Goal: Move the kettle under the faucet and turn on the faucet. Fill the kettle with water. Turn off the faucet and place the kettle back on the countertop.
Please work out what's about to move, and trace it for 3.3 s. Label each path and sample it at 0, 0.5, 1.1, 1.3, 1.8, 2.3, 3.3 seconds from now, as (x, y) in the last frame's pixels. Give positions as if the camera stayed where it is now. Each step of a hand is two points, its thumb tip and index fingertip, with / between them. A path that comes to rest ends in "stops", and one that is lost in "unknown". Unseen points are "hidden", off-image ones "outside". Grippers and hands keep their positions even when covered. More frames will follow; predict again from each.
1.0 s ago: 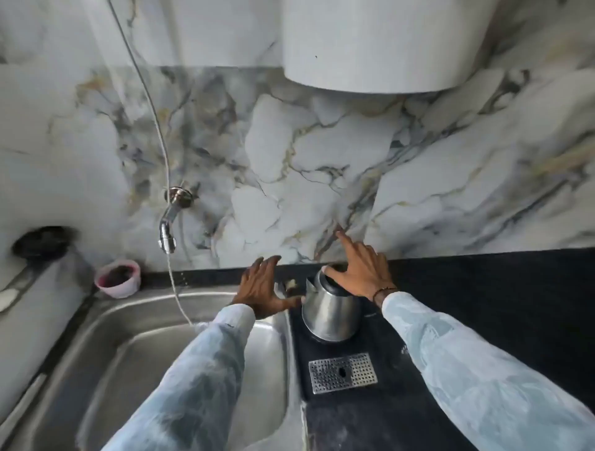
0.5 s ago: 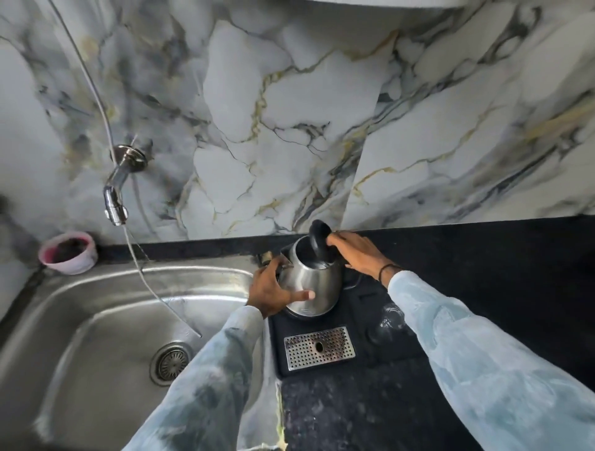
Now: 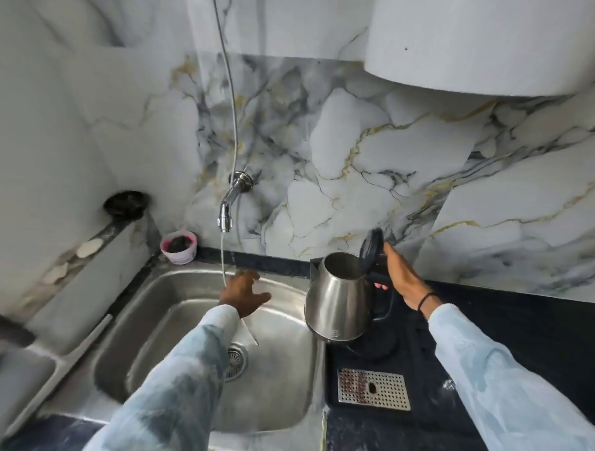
stainless steel kettle with black lid and handle: (339, 299) (236, 274) (222, 269) (220, 269) (219, 267) (221, 271) (268, 294)
left hand: (270, 296)/(257, 282) (235, 221)/(221, 229) (232, 221)/(228, 224) (221, 217)/(208, 197) (221, 217)/(214, 206) (228, 225)/(221, 225) (253, 260)/(258, 263)
right hand: (382, 242)/(360, 263) (270, 236)/(258, 254) (259, 230)/(247, 241) (256, 231)/(244, 243) (254, 230)/(241, 243) (253, 231)/(245, 248) (283, 293)/(285, 268)

